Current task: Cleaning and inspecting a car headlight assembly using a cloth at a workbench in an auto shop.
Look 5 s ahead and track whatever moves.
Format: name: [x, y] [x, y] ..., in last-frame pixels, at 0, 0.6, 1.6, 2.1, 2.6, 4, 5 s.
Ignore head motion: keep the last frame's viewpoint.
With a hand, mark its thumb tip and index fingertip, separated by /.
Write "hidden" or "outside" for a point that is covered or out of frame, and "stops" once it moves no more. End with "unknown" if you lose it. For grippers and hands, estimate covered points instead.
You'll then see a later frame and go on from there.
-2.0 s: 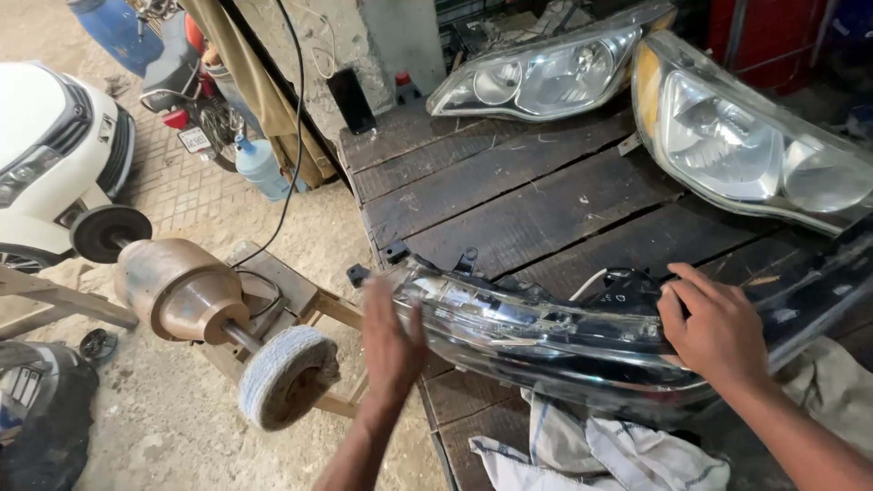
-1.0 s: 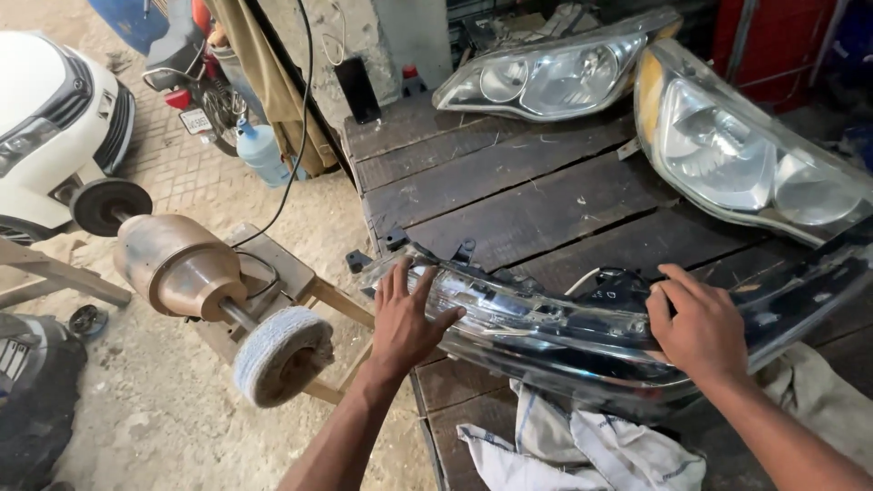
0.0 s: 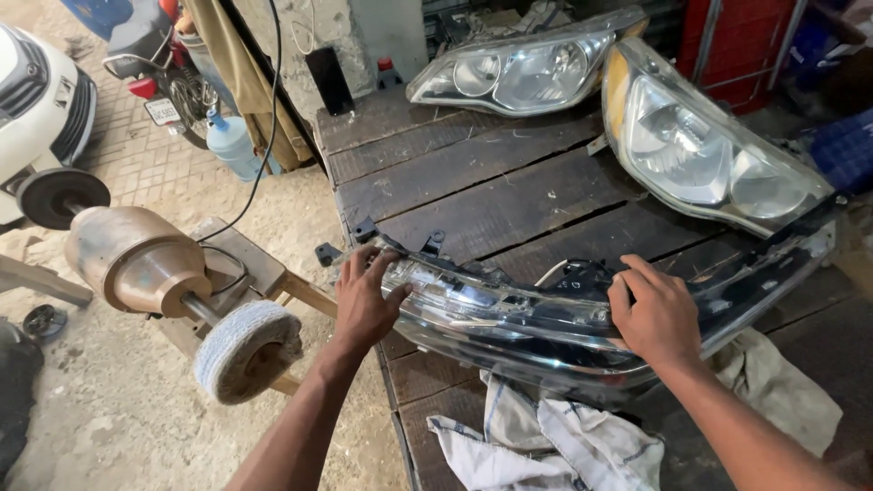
long black and chrome headlight assembly: [562, 330] [561, 331] [560, 331] [561, 332] [562, 328] [580, 331] [592, 319]
left hand: [411, 289]/[399, 259] [414, 289]/[405, 267] [393, 277]/[386, 279] [437, 316]/[425, 274] [491, 341]/[478, 299] [504, 330]/[496, 308] [500, 309]/[491, 262]
right hand: [616, 281]/[618, 280] [617, 281]/[620, 282] [618, 280]/[621, 279] [619, 281]/[621, 279] [614, 278]/[619, 277] [598, 317]/[609, 279] [544, 335]/[575, 263]

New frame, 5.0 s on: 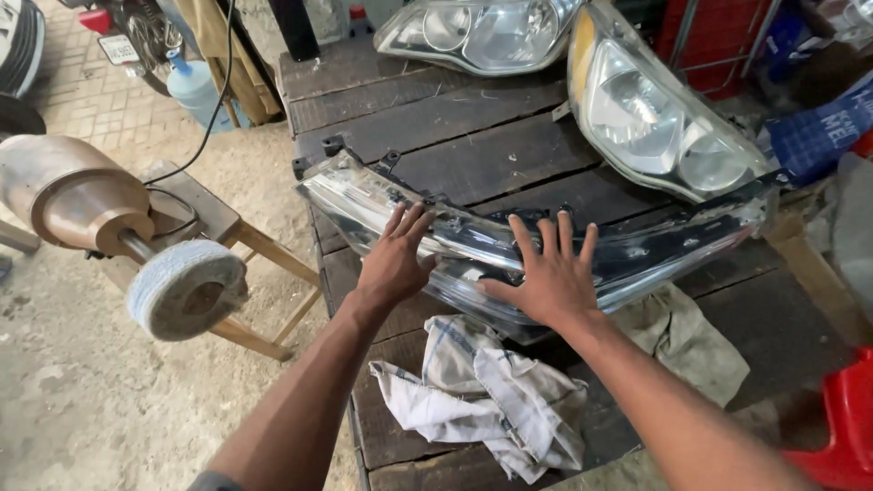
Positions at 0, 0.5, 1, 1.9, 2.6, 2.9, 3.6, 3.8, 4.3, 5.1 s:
long black and chrome headlight assembly: [525, 273] [522, 271] [504, 268] stops
left hand: [439, 260]/[434, 214] [438, 261]/[434, 217] [434, 259]/[430, 221] [423, 248]/[421, 233] [416, 231]/[406, 200] [422, 234]/[420, 223] [452, 216]/[447, 205] [439, 203]/[439, 201] [382, 215]/[374, 202] [381, 201]/[368, 179]

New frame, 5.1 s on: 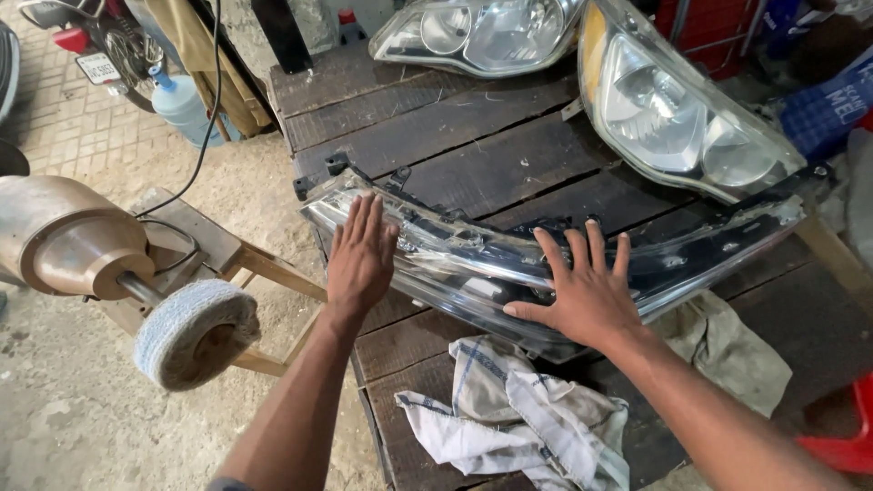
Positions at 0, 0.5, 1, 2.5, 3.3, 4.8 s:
left hand: [398, 224]/[381, 199] [403, 227]/[370, 199] [404, 226]/[371, 198] [425, 240]/[384, 207] [417, 236]/[377, 212] [415, 236]/[375, 213]
right hand: [509, 309]/[539, 233] [513, 309]/[542, 235] [514, 309]/[543, 234] [511, 312]/[540, 233] [506, 303]/[533, 225] [570, 243]/[584, 211]

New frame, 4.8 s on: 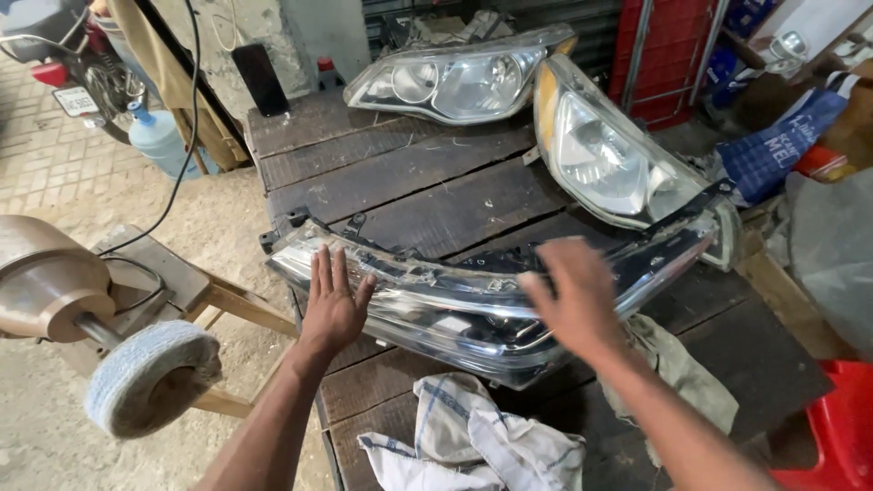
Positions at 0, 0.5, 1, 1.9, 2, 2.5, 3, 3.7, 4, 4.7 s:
long black and chrome headlight assembly: [491, 312] [505, 298] [490, 305] [448, 292] [449, 294] [445, 307] [449, 336] outside stops
white cloth with blue checks: [471, 441] [471, 441] [471, 441] [471, 441] [471, 441] [471, 441] [457, 447] [444, 329] [443, 340] [400, 373]
left hand: [377, 275]/[340, 252] [360, 279]/[329, 293] [328, 277]/[327, 311] [318, 279]/[321, 316] [319, 279]/[323, 314] [347, 342]/[386, 364] [446, 411]/[456, 413] [383, 223]/[410, 190] [368, 235]/[396, 196] [310, 243]/[298, 217]
right hand: [523, 282]/[535, 252] [666, 251]/[640, 256] [645, 248]/[629, 283] [606, 255]/[609, 298] [605, 254]/[613, 296] [530, 273]/[541, 258] [521, 295]/[536, 265] [490, 264]/[476, 248] [488, 279]/[471, 272] [480, 399]/[514, 399]

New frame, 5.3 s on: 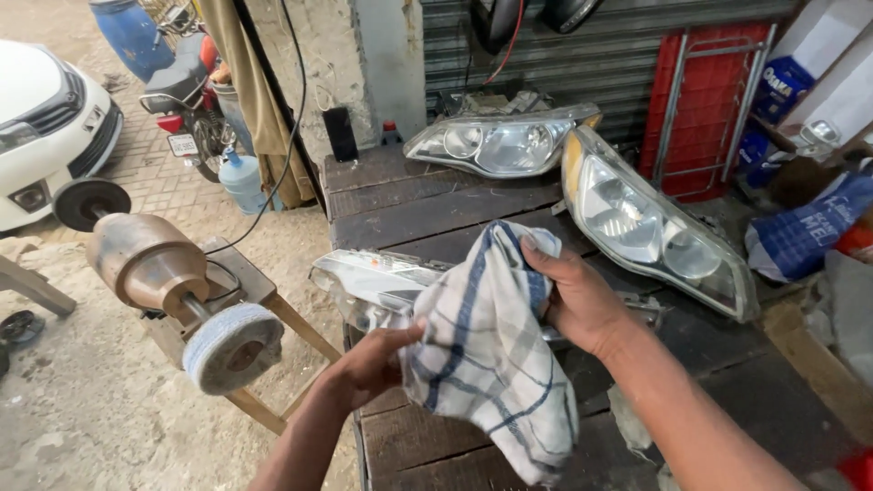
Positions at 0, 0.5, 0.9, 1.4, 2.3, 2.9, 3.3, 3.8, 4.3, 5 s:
white cloth with blue checks: [491, 344] [475, 324] [470, 322] [465, 321] [453, 303] [474, 290] [475, 300] [458, 333] [487, 342] [523, 306]
left hand: [423, 327]/[440, 340] [373, 286]/[378, 289] [349, 260]/[332, 238] [356, 277]/[339, 233] [310, 219]/[318, 250] [305, 211]/[331, 246] [386, 211]/[392, 249] [453, 256]/[458, 253] [417, 268]/[424, 289] [401, 271]/[388, 265]
right hand: [518, 245]/[506, 246] [566, 233]/[554, 235] [564, 260]/[571, 259] [572, 263]/[579, 259] [611, 284]/[603, 290] [616, 248]/[613, 266] [590, 233]/[592, 255] [513, 262]/[504, 239] [550, 260]/[550, 243] [562, 241]/[563, 220]

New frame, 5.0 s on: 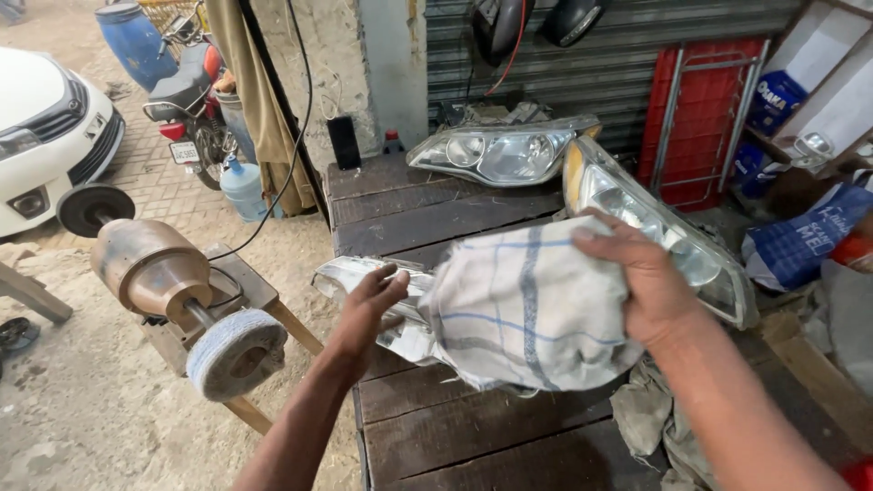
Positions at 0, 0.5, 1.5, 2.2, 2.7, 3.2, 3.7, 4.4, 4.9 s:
long black and chrome headlight assembly: [412, 307] [412, 307] [467, 319] [492, 322] [484, 329] [476, 323] stops
white cloth with blue checks: [532, 307] [467, 333] [334, 300] [413, 281] [370, 281] [386, 268] [346, 260] [379, 272] [388, 275]
left hand: [410, 273]/[395, 268] [442, 273]/[453, 278] [254, 249]/[315, 249] [449, 295]/[434, 277] [400, 274]/[378, 268] [415, 270]/[402, 259] [357, 254]/[350, 251] [403, 282]/[395, 264] [413, 298]/[397, 274]
right hand: [571, 243]/[572, 222] [531, 248]/[510, 261] [541, 302]/[537, 305] [508, 300]/[502, 285] [486, 306]/[484, 288] [475, 301]/[478, 284] stops

